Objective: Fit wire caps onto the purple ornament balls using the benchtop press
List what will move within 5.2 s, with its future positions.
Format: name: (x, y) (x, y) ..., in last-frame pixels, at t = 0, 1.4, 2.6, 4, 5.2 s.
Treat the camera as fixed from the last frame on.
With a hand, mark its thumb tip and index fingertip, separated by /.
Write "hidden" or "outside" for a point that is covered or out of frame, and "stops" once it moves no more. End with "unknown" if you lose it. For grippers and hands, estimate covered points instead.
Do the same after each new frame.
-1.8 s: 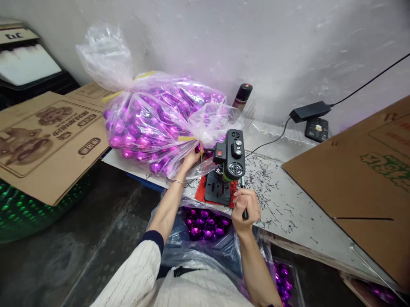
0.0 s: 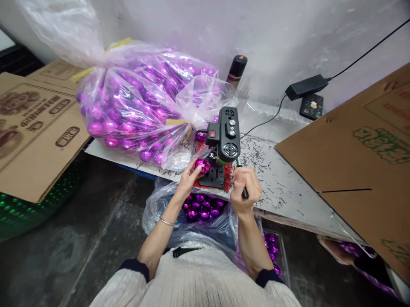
black press lever handle: (245, 194) (235, 195) (240, 195) (241, 195) (249, 192)
purple ornament ball: (202, 166) (215, 169) hidden hidden hidden
purple ornament ball: (201, 136) (201, 136) (202, 136) (215, 169) (215, 171)
left hand: (202, 166)/(200, 157) (219, 176)/(212, 161) (208, 132)/(208, 132) (217, 177)/(212, 162) (217, 182)/(213, 166)
right hand: (238, 175)/(230, 184) (232, 185)/(224, 186) (236, 179)/(228, 189) (236, 179)/(228, 185) (242, 175)/(231, 184)

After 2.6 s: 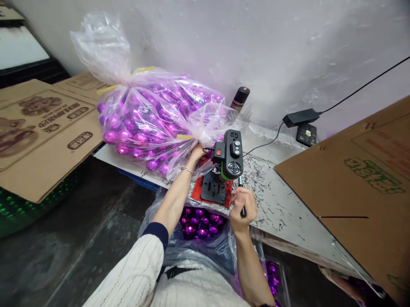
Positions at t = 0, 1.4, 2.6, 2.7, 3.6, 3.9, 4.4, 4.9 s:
black press lever handle: (243, 211) (243, 212) (251, 209) (246, 210) (240, 212) (240, 212) (240, 212) (251, 209)
purple ornament ball: (206, 151) (217, 184) (217, 186) (214, 217) hidden hidden hidden hidden
purple ornament ball: hidden hidden hidden hidden hidden (194, 152) (199, 174) (200, 172)
left hand: (212, 149)/(212, 148) (218, 192)/(215, 177) (218, 198)/(215, 181) (215, 229)/(216, 209) unknown
right hand: (239, 196)/(231, 205) (239, 196)/(230, 201) (245, 192)/(234, 200) (243, 192)/(233, 201) (238, 197)/(229, 203) (238, 197)/(229, 203) (237, 197)/(228, 203) (245, 190)/(235, 198)

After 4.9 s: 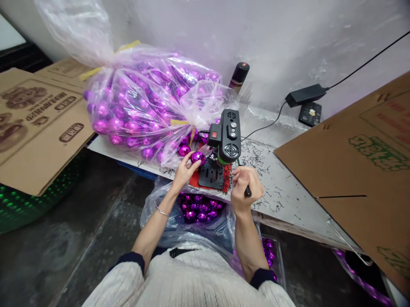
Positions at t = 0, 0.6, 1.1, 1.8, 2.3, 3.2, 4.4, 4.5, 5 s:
black press lever handle: (247, 192) (246, 193) (245, 195) (236, 198) (234, 197) (241, 194) (248, 191) (248, 191) (236, 197)
purple ornament ball: (198, 159) (212, 169) (215, 170) (215, 171) (215, 170) hidden hidden hidden hidden
purple ornament ball: (184, 151) (184, 151) (184, 151) (184, 151) (184, 151) (187, 151) (213, 170) stops
left hand: (201, 161)/(197, 152) (215, 176)/(212, 161) (219, 177)/(214, 162) (219, 177)/(214, 163) (218, 176)/(214, 163) (192, 149)/(186, 146) (216, 176)/(211, 162) (217, 177)/(212, 162) (219, 178)/(214, 163)
right hand: (242, 173)/(232, 183) (241, 174)/(232, 182) (239, 176)/(231, 183) (233, 186)/(225, 187) (230, 186)/(224, 187) (237, 178)/(228, 186) (242, 172)/(233, 178) (242, 172)/(233, 179) (232, 185)/(225, 186)

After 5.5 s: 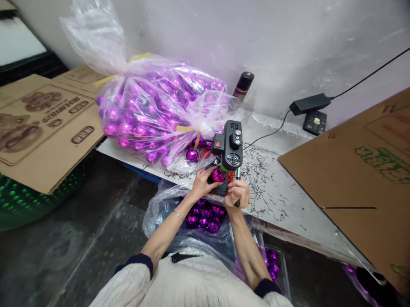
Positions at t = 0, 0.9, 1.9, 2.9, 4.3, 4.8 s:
black press lever handle: (237, 202) (242, 200) (250, 198) (243, 203) (247, 200) (242, 201)
purple ornament ball: (192, 156) (192, 155) (213, 173) (217, 176) (218, 175) hidden
left hand: (221, 182)/(217, 168) (188, 148)/(185, 146) (218, 180)/(211, 166) (222, 184)/(216, 168) (223, 183)/(217, 167) (209, 208)/(210, 195)
right hand: (234, 192)/(226, 192) (240, 183)/(231, 192) (244, 179)/(235, 186) (238, 187)/(230, 191) (244, 183)/(233, 190) (239, 186)/(230, 193)

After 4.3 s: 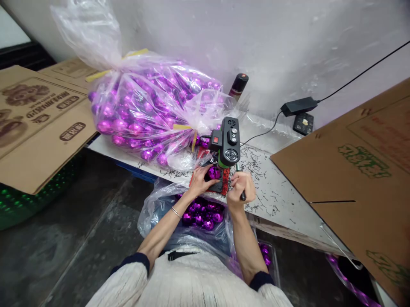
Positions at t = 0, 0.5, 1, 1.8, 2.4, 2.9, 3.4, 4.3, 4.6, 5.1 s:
black press lever handle: (243, 195) (238, 196) (237, 197) (244, 194) (244, 194) (240, 196) (234, 198) (234, 197) (241, 196) (238, 197)
purple ornament ball: hidden hidden hidden (198, 171) (212, 172) (213, 173) (213, 173) (214, 173) (210, 204) hidden
left hand: (219, 181)/(213, 165) (206, 205)/(206, 193) unknown
right hand: (240, 179)/(230, 186) (236, 181)/(227, 189) (236, 182)/(227, 190) (239, 177)/(230, 185) (239, 178)/(231, 185) (236, 181)/(227, 187) (232, 187)/(224, 188) (234, 183)/(225, 189) (239, 179)/(229, 187) (235, 182)/(226, 189)

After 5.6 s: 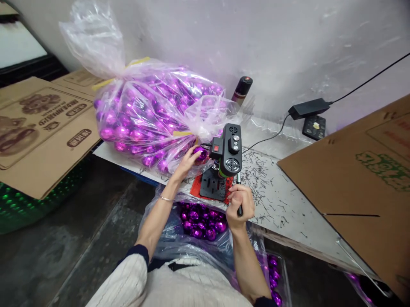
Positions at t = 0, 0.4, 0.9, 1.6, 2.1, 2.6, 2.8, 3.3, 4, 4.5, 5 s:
black press lever handle: (240, 210) (253, 204) (251, 207) (238, 211) (237, 211) (230, 209) (248, 208) (242, 210) stops
purple ornament ball: (200, 153) (205, 176) (214, 179) (216, 180) (217, 181) (216, 181) (217, 181) hidden hidden hidden hidden
purple ornament ball: hidden hidden hidden hidden hidden hidden hidden hidden (204, 150) (199, 178) (210, 179)
left hand: (200, 151)/(201, 146) (208, 177)/(205, 170) (217, 187)/(211, 172) (220, 188)/(215, 173) (220, 188)/(215, 173) (220, 188)/(215, 173) (220, 188)/(214, 172) (204, 206)/(207, 197) (206, 154)/(202, 144) (193, 175)/(197, 166) (215, 186)/(209, 172)
right hand: (237, 193)/(228, 201) (247, 182)/(236, 193) (245, 186)/(235, 195) (236, 195)/(227, 198) (234, 199)/(225, 198) (231, 199)/(223, 199) (242, 190)/(232, 196) (239, 192)/(229, 200) stops

